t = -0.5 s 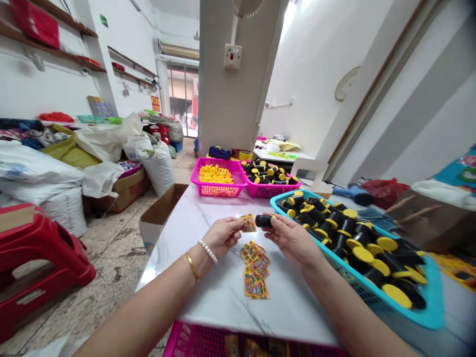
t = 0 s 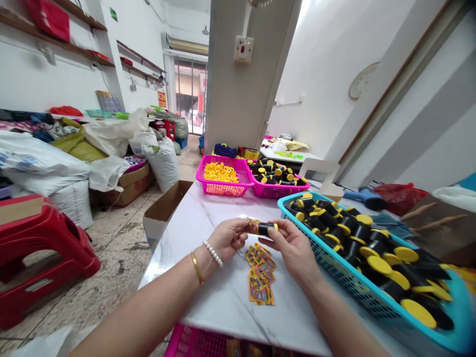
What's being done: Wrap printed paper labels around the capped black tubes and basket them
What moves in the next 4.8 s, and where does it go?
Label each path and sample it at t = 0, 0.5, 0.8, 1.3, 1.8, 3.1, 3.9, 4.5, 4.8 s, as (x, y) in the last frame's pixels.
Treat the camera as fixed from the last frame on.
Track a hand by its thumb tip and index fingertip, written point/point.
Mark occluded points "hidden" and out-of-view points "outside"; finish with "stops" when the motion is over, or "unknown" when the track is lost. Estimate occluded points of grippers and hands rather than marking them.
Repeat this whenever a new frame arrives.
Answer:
black tube with yellow cap: (266, 229) (282, 225) (271, 231) (277, 231) (261, 232) (259, 236) (255, 244) outside outside
yellow printed label: (253, 227) (256, 228) (258, 229) (270, 231) (259, 231) (257, 234) (255, 244) outside hidden
left hand: (250, 219)/(251, 222) (254, 224)/(254, 224) (255, 224)/(257, 223) (263, 226)/(258, 222) (263, 230)/(257, 229) (263, 227)/(258, 234) (262, 226)/(259, 243) (266, 270)/(265, 268) (264, 262)/(269, 265)
right hand: (271, 226)/(270, 223) (288, 223)/(283, 221) (275, 227)/(274, 227) (274, 231)/(277, 225) (265, 241)/(267, 224) (263, 244)/(263, 232) (265, 246)/(264, 240) (307, 325)/(299, 322) (283, 259)/(278, 260)

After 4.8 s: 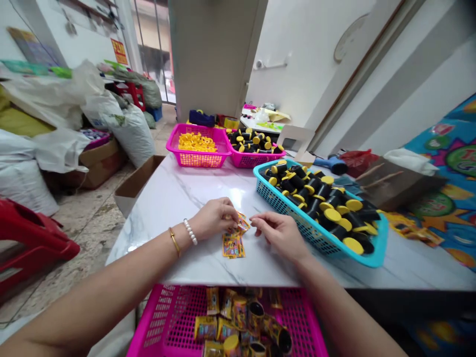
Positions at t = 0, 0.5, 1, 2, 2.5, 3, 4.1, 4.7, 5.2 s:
black tube with yellow cap: hidden hidden hidden hidden hidden hidden (302, 175) (255, 201) (250, 203)
yellow printed label: (242, 222) (239, 206) (247, 201) (247, 199) (244, 201) (252, 202) (238, 204) (235, 200) (236, 201)
left hand: (236, 222)/(240, 225) (238, 206)/(234, 206) (234, 198)/(234, 205) (244, 200)/(236, 207) (244, 201)/(236, 206) (241, 192)/(242, 207) (238, 202)/(239, 204) (234, 198)/(235, 199) (235, 198)/(237, 198)
right hand: (252, 217)/(249, 219) (237, 207)/(243, 210) (249, 195)/(252, 210) (252, 198)/(253, 209) (250, 196)/(249, 206) (259, 192)/(259, 206) (297, 178)/(293, 170) (254, 206)/(263, 191) (249, 205)/(254, 198)

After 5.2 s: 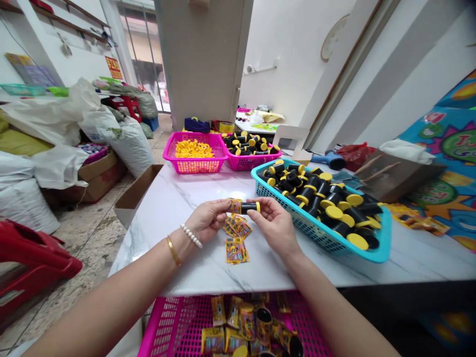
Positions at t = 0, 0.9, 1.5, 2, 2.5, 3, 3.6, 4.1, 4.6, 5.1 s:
black tube with yellow cap: (250, 207) (246, 209) (233, 213) (237, 209) (240, 214) (240, 219) (239, 225) (257, 341) stops
yellow printed label: (235, 206) (238, 210) (229, 214) (234, 209) (238, 214) (238, 218) (238, 225) (258, 342) stops
black tube with yellow cap: hidden hidden hidden hidden hidden hidden hidden (305, 179) (276, 225) (265, 237)
yellow printed label: hidden hidden hidden hidden hidden hidden hidden (241, 229) (241, 224) (243, 213)
left hand: (234, 203)/(237, 204) (245, 216)/(244, 207) (241, 210)/(239, 212) (243, 207)/(237, 209) (240, 207)/(238, 216) (239, 205)/(238, 217) (243, 212)/(244, 228) (242, 219)/(241, 222) (237, 228)/(238, 229) (238, 210)/(244, 206)
right hand: (249, 210)/(253, 202) (247, 217)/(250, 203) (240, 216)/(237, 206) (242, 216)/(242, 207) (247, 215)/(246, 212) (245, 222)/(243, 214) (251, 226)/(248, 224) (297, 184)/(293, 177) (282, 226)/(268, 219) (247, 209)/(248, 223)

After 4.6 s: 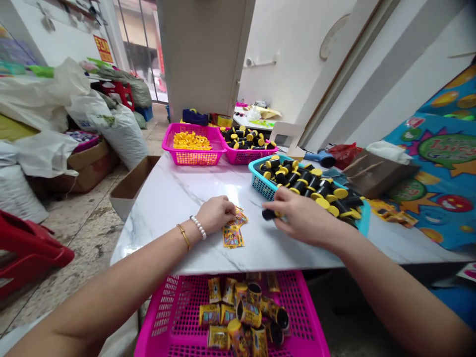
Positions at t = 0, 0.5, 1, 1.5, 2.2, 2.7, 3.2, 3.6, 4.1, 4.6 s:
black tube with yellow cap: (271, 213) (261, 222) hidden hidden hidden hidden hidden (266, 223) (250, 196) (247, 195)
yellow printed label: (238, 213) (242, 201) (243, 192) (242, 194) (240, 191) (241, 194) (237, 194) (235, 196) (235, 196) (239, 195)
left hand: (234, 217)/(235, 218) (238, 198)/(243, 194) (233, 189)/(234, 195) (236, 189)/(235, 196) (238, 189)/(236, 192) (237, 188)/(233, 192) (241, 193)/(237, 195) (235, 194)/(233, 196) (233, 191)/(231, 196) (238, 194)/(236, 189)
right hand: (276, 214)/(264, 208) (246, 197)/(246, 211) (247, 186)/(245, 201) (246, 193)/(243, 203) (244, 194)/(246, 209) (247, 193)/(249, 208) (240, 195)/(241, 209) (264, 220)/(259, 211) (255, 193)/(251, 191) (247, 200)/(251, 189)

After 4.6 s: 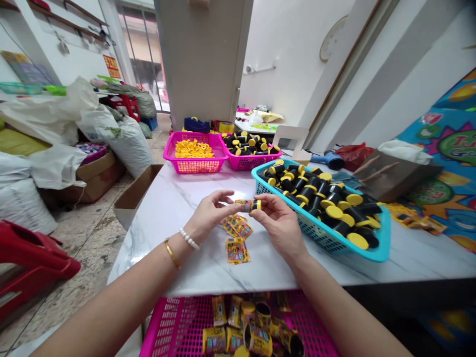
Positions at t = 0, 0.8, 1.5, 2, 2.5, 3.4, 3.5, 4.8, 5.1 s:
black tube with yellow cap: (251, 205) (238, 213) (258, 269) outside outside hidden hidden hidden hidden
yellow printed label: (242, 205) (235, 213) (257, 268) outside outside hidden hidden hidden hidden
black tube with yellow cap: hidden hidden hidden (303, 191) (302, 200) (258, 239) stops
yellow printed label: hidden hidden hidden (244, 227) (242, 225) (244, 208) (241, 206) (249, 203) (245, 205)
left hand: (241, 205)/(238, 199) (247, 211)/(244, 213) (257, 231)/(258, 241) (240, 231)/(244, 229) (240, 227)/(242, 228) (242, 212)/(240, 204) (243, 212)/(240, 209) (232, 192)/(231, 198) (239, 201)/(241, 204)
right hand: (251, 212)/(255, 199) (245, 216)/(244, 209) (266, 282)/(261, 270) (311, 199)/(297, 192) (300, 211)/(299, 190) (245, 206)/(253, 202) (244, 205)/(250, 198) (254, 197)/(253, 215) (251, 199)/(250, 216)

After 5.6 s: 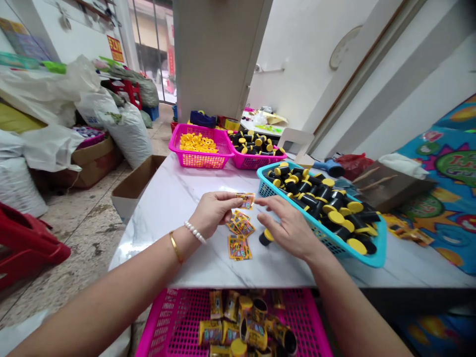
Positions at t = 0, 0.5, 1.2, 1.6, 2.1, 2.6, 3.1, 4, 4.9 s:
black tube with yellow cap: (266, 237) (275, 209) (264, 207) (262, 211) (260, 214) (253, 219) (257, 222) (263, 263) outside
yellow printed label: (246, 200) (248, 205) (245, 203) (248, 207) (249, 212) (247, 219) (253, 222) (262, 262) outside
left hand: (247, 202)/(247, 201) (245, 203)/(247, 205) (245, 201)/(243, 202) (248, 202)/(244, 205) (255, 210)/(252, 201) (256, 216)/(253, 219) (258, 218)/(254, 219) (262, 230)/(260, 235) (247, 219)/(245, 220)
right hand: (259, 219)/(253, 209) (278, 210)/(272, 203) (270, 207)/(266, 205) (265, 210)/(265, 209) (258, 221)/(261, 207) (256, 226)/(257, 214) (258, 229)/(258, 217) (273, 276)/(271, 267) (329, 223)/(341, 214)

